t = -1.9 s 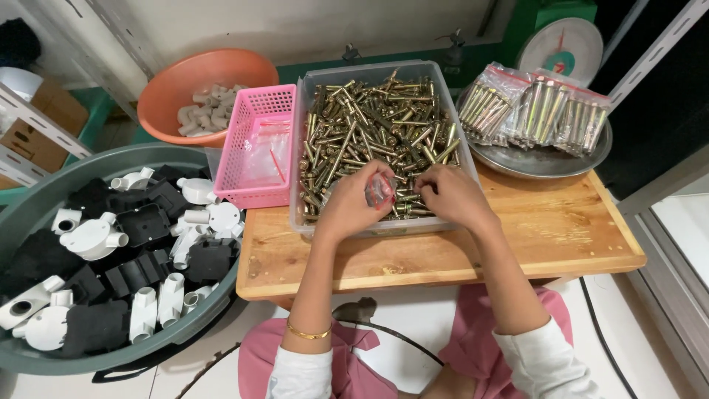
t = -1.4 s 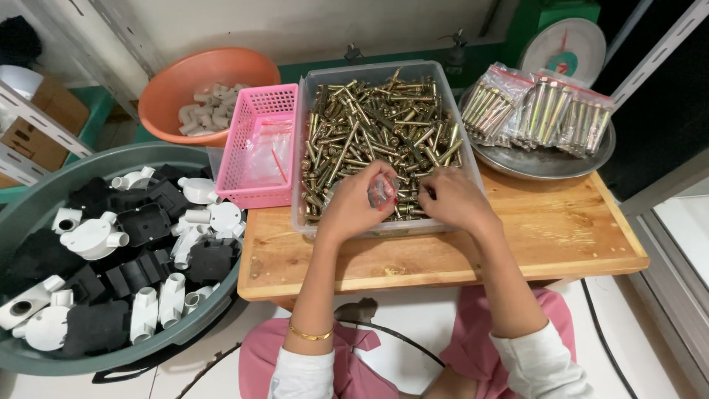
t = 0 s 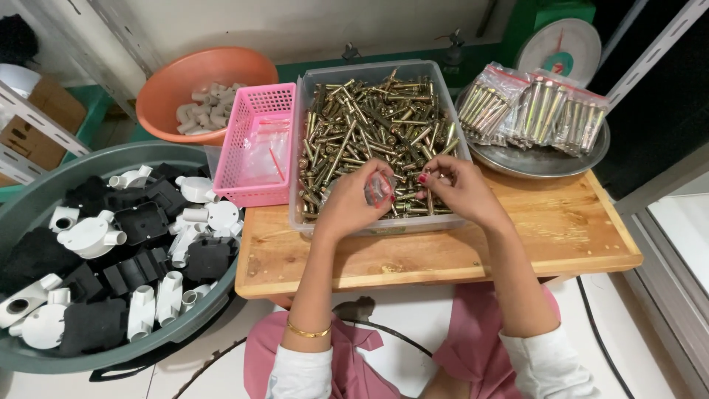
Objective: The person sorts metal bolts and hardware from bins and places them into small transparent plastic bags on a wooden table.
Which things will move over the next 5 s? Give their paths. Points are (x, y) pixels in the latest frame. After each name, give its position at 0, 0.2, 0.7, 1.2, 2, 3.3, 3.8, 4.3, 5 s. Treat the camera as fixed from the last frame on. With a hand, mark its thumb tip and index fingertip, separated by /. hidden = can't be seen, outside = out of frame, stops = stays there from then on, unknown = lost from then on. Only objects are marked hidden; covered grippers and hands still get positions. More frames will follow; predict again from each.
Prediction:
small clear zip bag of bolts: (378, 190) (378, 189) (377, 189) (378, 186) (358, 188) (425, 245) (428, 248) (423, 248) (424, 254)
brass-colored metal bolt: (430, 193) (438, 186) (438, 163) (406, 175) hidden hidden hidden hidden hidden
left hand: (389, 204)/(391, 175) (390, 203)/(392, 175) (389, 203)/(392, 176) (391, 201)/(391, 175) (368, 170)/(383, 153) (431, 265)/(425, 241) (432, 267)/(426, 244) (435, 268)/(425, 241) (435, 276)/(425, 251)
right hand: (422, 180)/(420, 179) (434, 159)/(426, 168) (448, 175)/(434, 160) (408, 177)/(422, 146) (385, 204)/(397, 156) (427, 270)/(435, 252) (427, 270)/(430, 255) (429, 276)/(427, 245) (428, 280)/(429, 254)

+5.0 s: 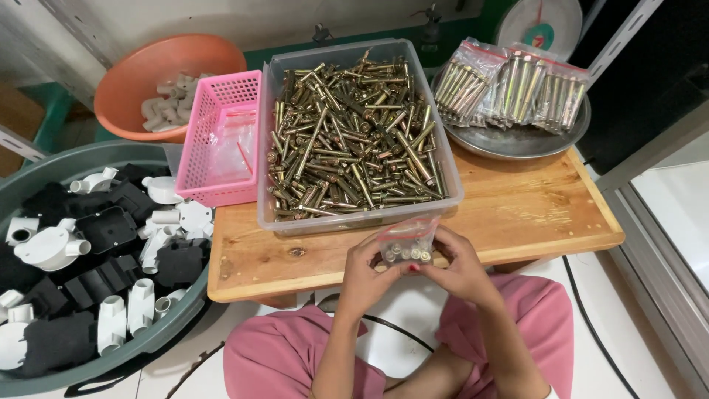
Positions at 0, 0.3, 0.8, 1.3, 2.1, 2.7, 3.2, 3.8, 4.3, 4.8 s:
small clear zip bag of bolts: (407, 244) (417, 231) (420, 225) (417, 240) (414, 239) (405, 234) (422, 243) (422, 243) (426, 249) (421, 254)
left hand: (417, 267)/(407, 242) (418, 265)/(412, 238) (403, 255)/(410, 245) (412, 258)/(408, 236) (419, 262)/(400, 233) (405, 259)/(401, 253) (413, 259)/(410, 246) (416, 254)/(411, 240) (413, 255)/(414, 250) (408, 262)/(408, 257)
right hand: (412, 270)/(412, 243) (415, 258)/(422, 232) (423, 247)/(428, 226) (423, 258)/(423, 231) (424, 246)/(418, 244) (411, 260)/(412, 231) (423, 259)/(424, 247) (423, 258)/(424, 247) (428, 262)/(432, 246) (424, 269)/(429, 264)

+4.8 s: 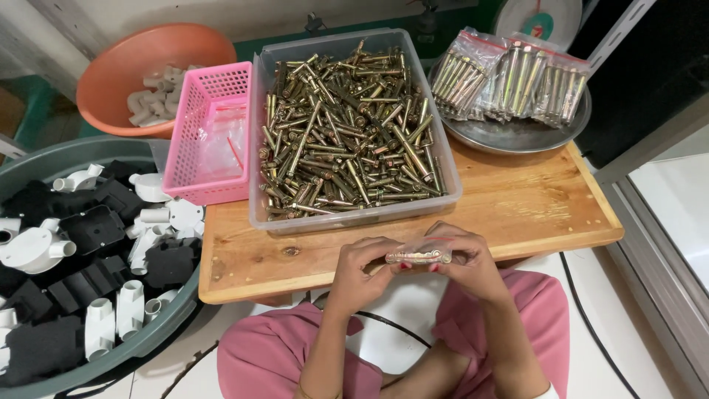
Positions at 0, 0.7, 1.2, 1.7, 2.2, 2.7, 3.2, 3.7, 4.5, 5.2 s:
small clear zip bag of bolts: (419, 253) (418, 246) (417, 244) (418, 245) (422, 236) (419, 237) (419, 243) (419, 240) (418, 250) (421, 252)
left hand: (405, 261)/(406, 256) (400, 247)/(409, 245) (393, 238)/(409, 235) (392, 242)/(404, 250) (392, 236)/(410, 237) (391, 232)/(405, 227) (390, 235)/(403, 230) (387, 230)/(401, 227) (390, 238)/(393, 236) (409, 241)/(408, 239)
right hand: (422, 269)/(427, 263) (427, 256)/(426, 228) (426, 255)/(428, 249) (434, 256)/(433, 250) (456, 221)/(431, 232) (450, 222)/(433, 226) (445, 222)/(433, 223) (448, 215)/(442, 219) (447, 228)/(448, 231) (434, 235)/(436, 236)

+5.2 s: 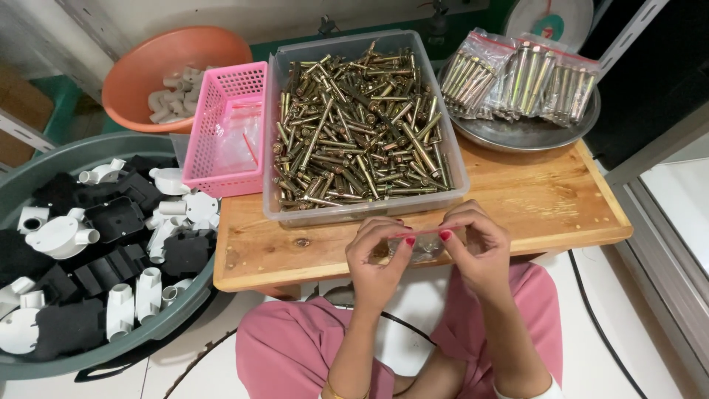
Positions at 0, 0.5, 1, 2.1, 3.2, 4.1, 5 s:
small clear zip bag of bolts: (424, 245) (421, 246) (416, 246) (420, 244) (418, 224) (414, 228) (419, 234)
left hand: (412, 234)/(411, 232) (412, 233)/(412, 231) (423, 233)/(422, 232) (425, 243)/(416, 244) (404, 215)/(413, 235) (404, 215)/(411, 239) (413, 248)/(410, 241)
right hand: (437, 229)/(439, 231) (431, 230)/(434, 228) (423, 232)/(426, 233) (446, 232)/(416, 240) (443, 211)/(425, 242) (439, 211)/(427, 245) (419, 249)/(421, 237)

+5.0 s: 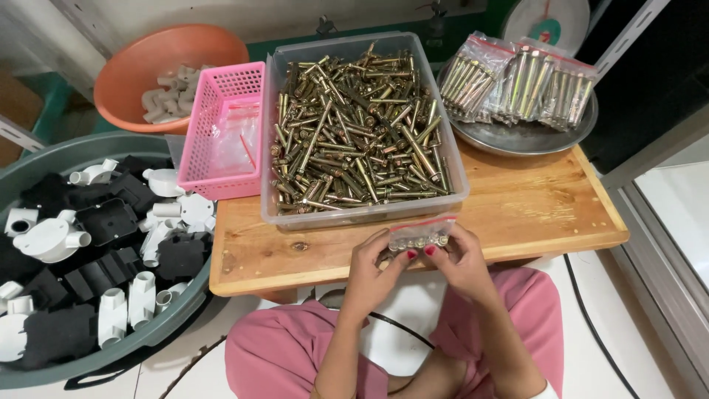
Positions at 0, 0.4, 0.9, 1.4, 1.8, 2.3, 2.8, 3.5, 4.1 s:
small clear zip bag of bolts: (420, 236) (422, 246) (424, 255) (434, 274) (416, 284) (416, 271) (419, 258) (425, 245) (416, 242)
left hand: (414, 250)/(412, 243) (416, 249)/(417, 246) (413, 256)/(421, 250) (411, 280)/(425, 271) (390, 315)/(412, 302) (410, 295)/(415, 284) (395, 253)/(409, 254) (407, 233)/(429, 221) (411, 253)/(423, 237)
right hand: (419, 251)/(422, 239) (427, 251)/(427, 244) (432, 262)/(431, 252) (451, 277)/(442, 266) (447, 313)/(428, 301) (438, 279)/(427, 282) (441, 243)/(440, 264) (444, 228)/(447, 235) (440, 223)/(421, 238)

